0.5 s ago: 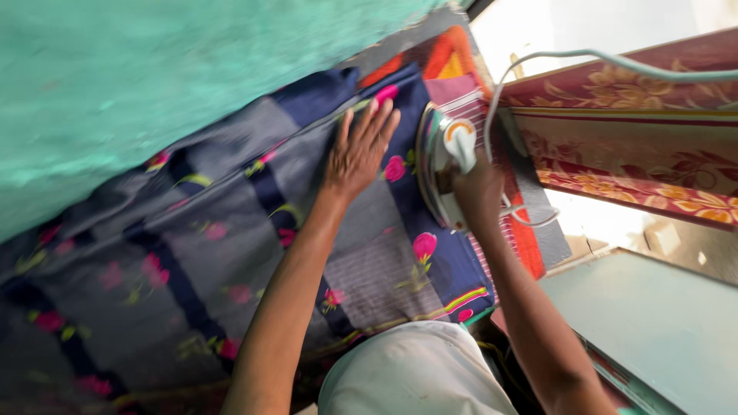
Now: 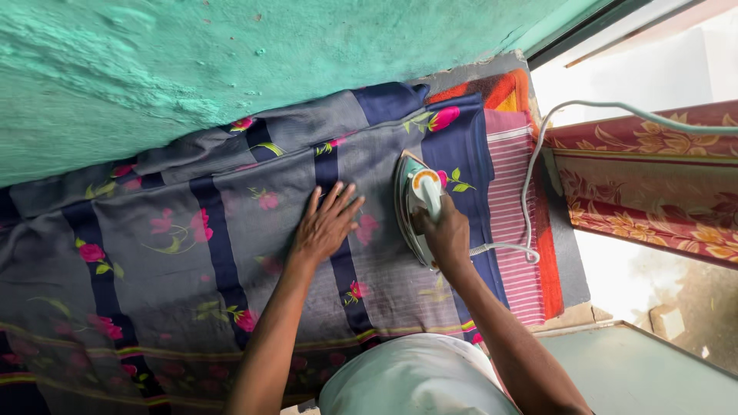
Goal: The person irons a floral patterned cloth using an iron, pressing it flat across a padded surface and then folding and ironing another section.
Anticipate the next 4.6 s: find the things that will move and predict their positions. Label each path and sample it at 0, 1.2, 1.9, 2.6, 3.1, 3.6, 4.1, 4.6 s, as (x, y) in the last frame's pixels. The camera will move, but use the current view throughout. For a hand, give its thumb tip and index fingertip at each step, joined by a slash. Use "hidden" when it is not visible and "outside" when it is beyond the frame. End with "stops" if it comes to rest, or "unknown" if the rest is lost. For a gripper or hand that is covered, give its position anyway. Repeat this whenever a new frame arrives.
white and teal electric iron: (422, 207) (457, 197) (474, 211) (336, 206) (335, 191) (437, 216) (462, 174) (384, 247)
left hand: (355, 221)/(358, 192) (346, 149)/(341, 117) (348, 131)/(343, 96) (270, 191)/(261, 162) (267, 180)/(253, 150) (266, 176)/(253, 145) (272, 206)/(252, 182) (228, 308)/(204, 297)
right hand: (422, 203)/(434, 192) (462, 191)/(473, 191) (479, 209)/(494, 209) (341, 216)/(347, 191) (344, 205)/(349, 182) (444, 227)/(456, 202) (463, 180)/(481, 169) (393, 258)/(387, 245)

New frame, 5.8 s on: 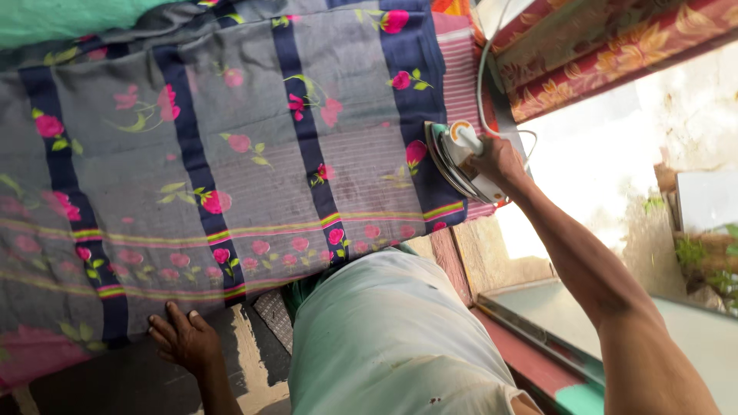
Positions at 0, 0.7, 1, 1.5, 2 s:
white and teal electric iron: (462, 160) (367, 174) (447, 177) (456, 137) (457, 122)
left hand: (192, 315)/(167, 308) (257, 231)/(234, 218) (254, 228)/(232, 215) (253, 233)/(230, 219) (249, 234)/(225, 221)
right hand: (473, 165)/(476, 150) (372, 181)/(375, 166) (451, 179)/(460, 166) (459, 130)/(476, 131) (457, 116)/(469, 111)

